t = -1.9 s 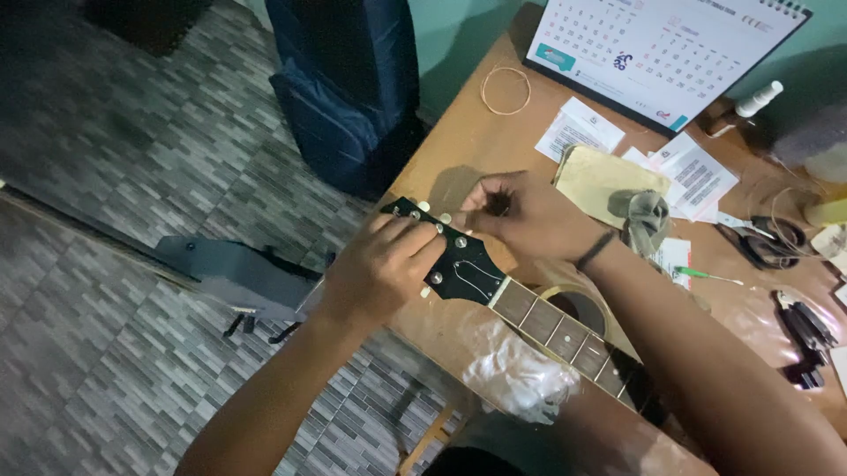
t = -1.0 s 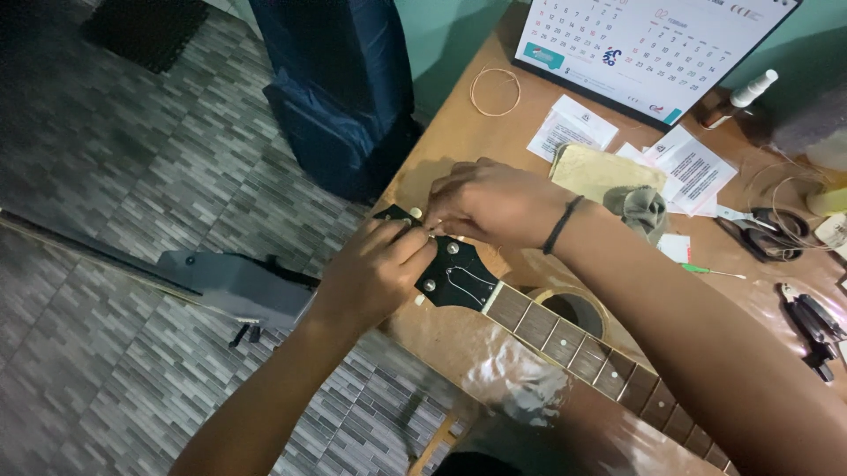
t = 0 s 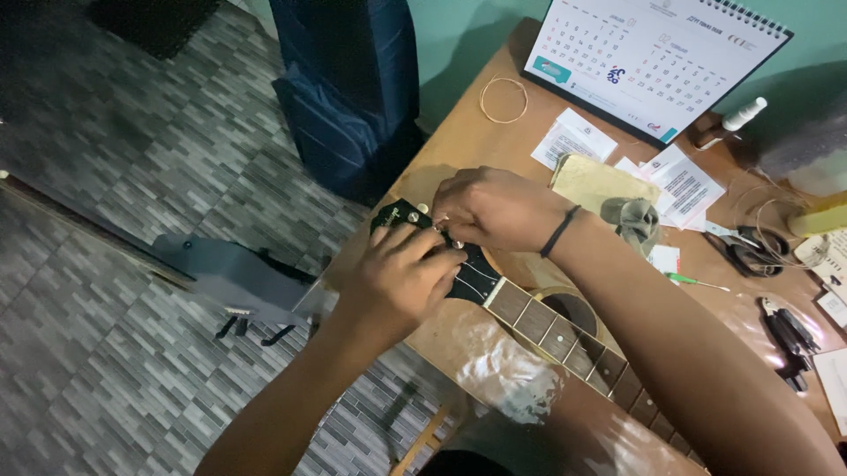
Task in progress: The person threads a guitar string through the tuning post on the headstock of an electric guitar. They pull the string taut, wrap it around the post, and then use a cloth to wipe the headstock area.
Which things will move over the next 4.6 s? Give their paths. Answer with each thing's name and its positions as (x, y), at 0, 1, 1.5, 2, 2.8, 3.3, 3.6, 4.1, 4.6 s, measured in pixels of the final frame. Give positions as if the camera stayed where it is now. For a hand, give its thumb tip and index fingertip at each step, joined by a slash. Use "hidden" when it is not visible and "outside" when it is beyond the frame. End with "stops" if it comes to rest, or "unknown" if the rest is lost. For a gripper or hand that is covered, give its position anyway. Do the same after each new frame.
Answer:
left hand: (452, 267)/(455, 261) (460, 290)/(457, 269) (448, 248)/(446, 244) (468, 263)/(458, 242) (491, 277)/(489, 275) (466, 310)/(464, 271) (460, 279)/(435, 244) (425, 236)/(419, 229) (426, 227)/(420, 228)
right hand: (444, 230)/(455, 228) (439, 230)/(463, 225) (442, 229)/(459, 225) (447, 225)/(450, 223) (446, 223)/(438, 219) (445, 226)/(444, 225) stops

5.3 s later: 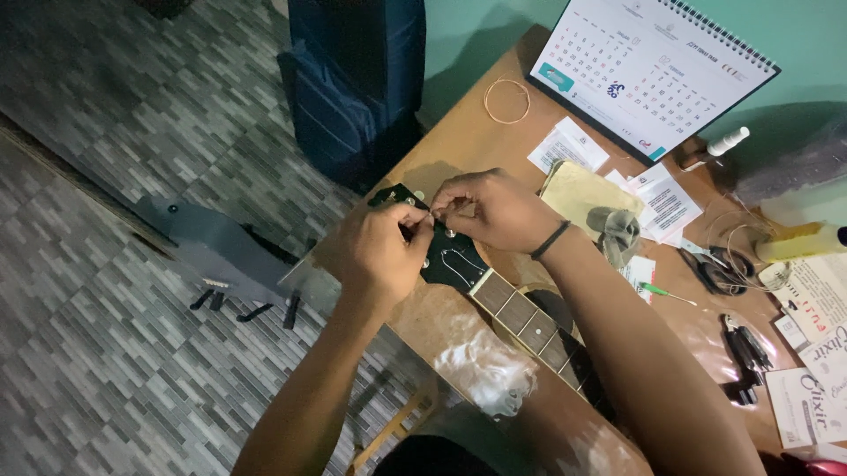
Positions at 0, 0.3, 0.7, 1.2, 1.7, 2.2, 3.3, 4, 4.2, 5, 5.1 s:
left hand: (434, 221)/(428, 220) (440, 226)/(425, 218) (449, 228)/(438, 227) (431, 229)/(436, 222) (409, 220)/(410, 212) (384, 145)/(433, 174) (401, 143)/(446, 185) (432, 189)/(423, 191) (432, 205)/(450, 193) (433, 214)/(465, 194) (432, 211)/(468, 191)

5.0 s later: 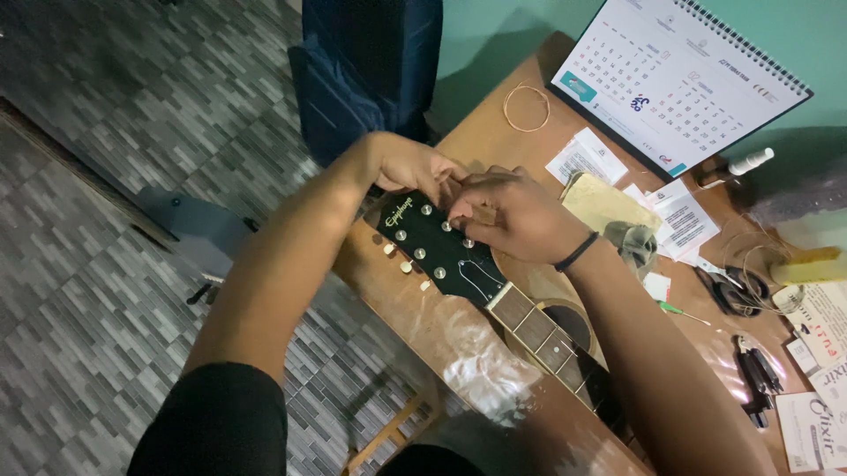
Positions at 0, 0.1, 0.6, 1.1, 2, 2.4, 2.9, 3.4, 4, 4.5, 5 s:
thin metal guitar string: (451, 221) (451, 221) (451, 222) (451, 222) (450, 221) (447, 222) (451, 222) (457, 221) (461, 227) (519, 324) (526, 325)
left hand: (445, 217)/(479, 199) (445, 215)/(481, 196) (443, 214)/(482, 196) (449, 209)/(488, 185) (450, 215)/(471, 195) (448, 204)/(466, 194) (431, 212)/(423, 203) (458, 239)/(451, 224) (443, 232)/(440, 242) (413, 236)/(438, 236) (423, 237)/(440, 235)
right hand: (455, 232)/(452, 224) (453, 228)/(453, 222) (456, 229)/(459, 224) (451, 228)/(455, 223) (448, 225)/(456, 221) (451, 226)/(454, 222) (453, 225)/(458, 224) (458, 227)/(470, 218) (469, 231)/(464, 217) (533, 336)/(537, 327) (543, 334)/(547, 333)

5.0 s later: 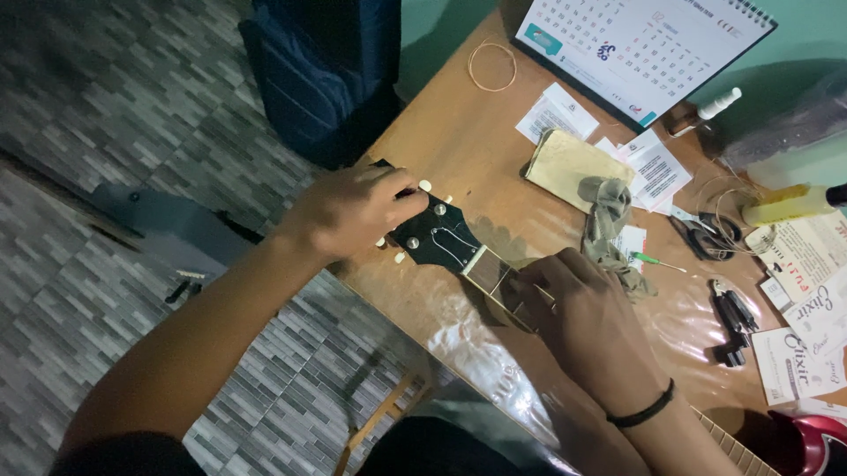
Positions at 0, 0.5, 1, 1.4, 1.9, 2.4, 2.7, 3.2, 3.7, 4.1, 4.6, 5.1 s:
thin metal guitar string: (506, 283) (517, 276) (528, 314) (529, 306) (528, 302) (508, 304) (479, 292) (446, 302) (440, 298) (428, 261) (436, 241) (423, 227)
left hand: (395, 204)/(413, 201) (380, 200)/(405, 205) (386, 201)/(407, 209) (400, 200)/(390, 220) (417, 204)/(405, 217) (502, 316)/(497, 297) (454, 282)/(461, 269) (413, 250)/(421, 254) (425, 259)/(432, 255) (438, 275)/(432, 255) (423, 255)/(433, 248) (418, 242)/(432, 238)
right hand: (523, 290)/(527, 289) (548, 295)/(549, 297) (552, 335)/(562, 328) (550, 314)/(561, 312) (547, 316)/(549, 303) (512, 314)/(525, 321) (495, 319)/(498, 319) (466, 317)/(464, 313) (461, 282)/(460, 276) (414, 283)/(414, 254) (450, 246)/(451, 247) (430, 231)/(423, 224)

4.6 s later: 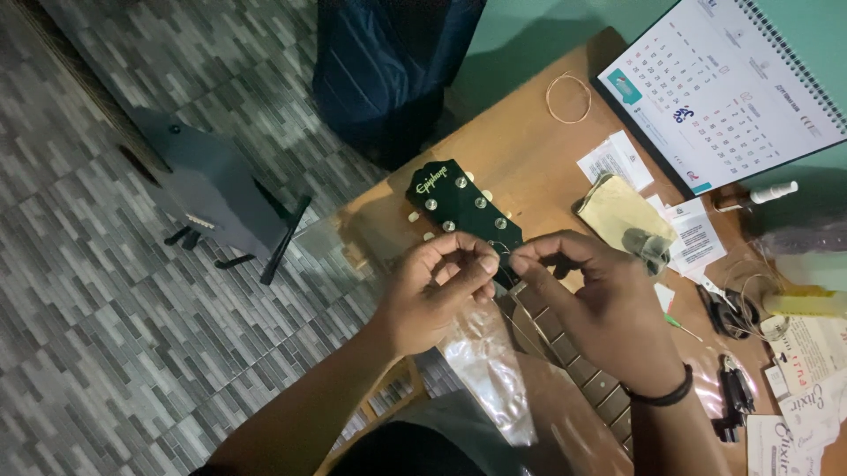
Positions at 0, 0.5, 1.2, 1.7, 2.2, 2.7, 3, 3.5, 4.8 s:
thin metal guitar string: (504, 255) (498, 238) (501, 247) (504, 254) (511, 254) (488, 233) (488, 229) (481, 210) (478, 212)
left hand: (491, 266)/(494, 261) (486, 253)/(498, 251) (494, 260)/(503, 268) (498, 261)/(507, 270) (489, 249)/(502, 253) (480, 221)/(484, 220) (482, 220)/(486, 218) (481, 199)/(469, 212) (433, 171)/(440, 170)
right hand: (519, 264)/(517, 265) (512, 245)/(503, 236) (542, 238)/(529, 259) (538, 237)/(529, 254) (529, 274)/(527, 240) (491, 253)/(483, 256) (496, 231)/(489, 238) (487, 218)/(487, 215) (482, 221)/(486, 216)

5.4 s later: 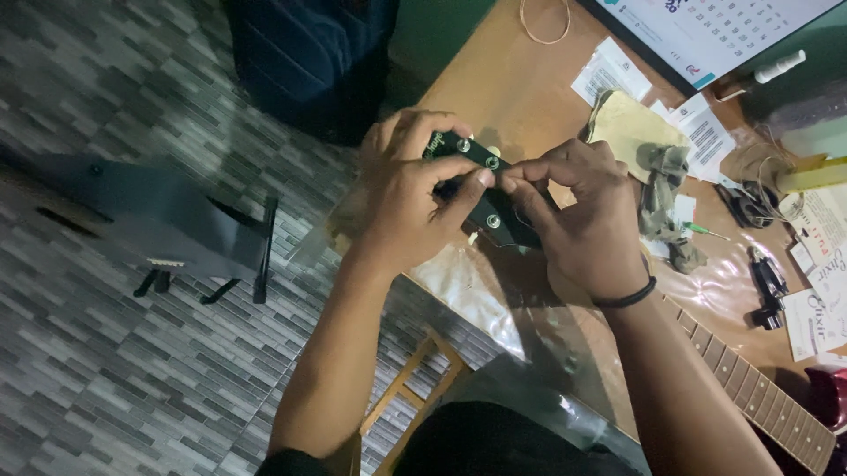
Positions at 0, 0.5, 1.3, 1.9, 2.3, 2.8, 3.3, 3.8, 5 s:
left hand: (488, 175)/(483, 178) (487, 179)/(478, 174) (453, 140)/(471, 160) (466, 155)/(488, 147) (466, 157)/(491, 146) (477, 164)/(488, 154) (476, 166)/(486, 151) (474, 164)/(486, 151) (493, 155)/(489, 153)

